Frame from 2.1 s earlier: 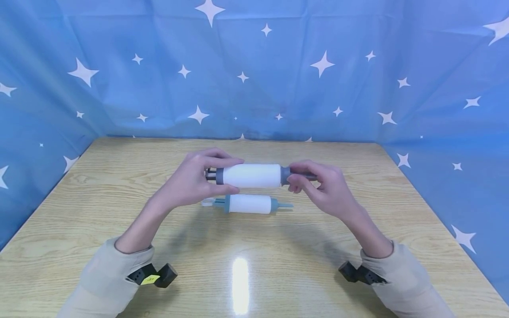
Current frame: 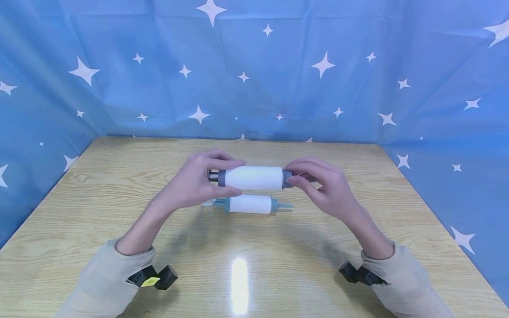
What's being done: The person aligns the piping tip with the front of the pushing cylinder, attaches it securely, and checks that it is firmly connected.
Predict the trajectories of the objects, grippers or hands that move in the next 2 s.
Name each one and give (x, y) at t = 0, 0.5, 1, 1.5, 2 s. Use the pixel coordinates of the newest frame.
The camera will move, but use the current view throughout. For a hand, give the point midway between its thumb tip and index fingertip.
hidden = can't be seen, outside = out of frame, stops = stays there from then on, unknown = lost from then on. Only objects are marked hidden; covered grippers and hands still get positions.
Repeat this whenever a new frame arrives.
white piping cylinder with gray plunger: (251, 178) (250, 175) (254, 173) (257, 168) (256, 165)
gray piping tip: (292, 178) (292, 175) (295, 171) (296, 166) (291, 163)
left hand: (247, 178) (247, 178) (250, 174) (247, 172) (246, 168)
right hand: (295, 175) (293, 177) (295, 172) (297, 168) (291, 165)

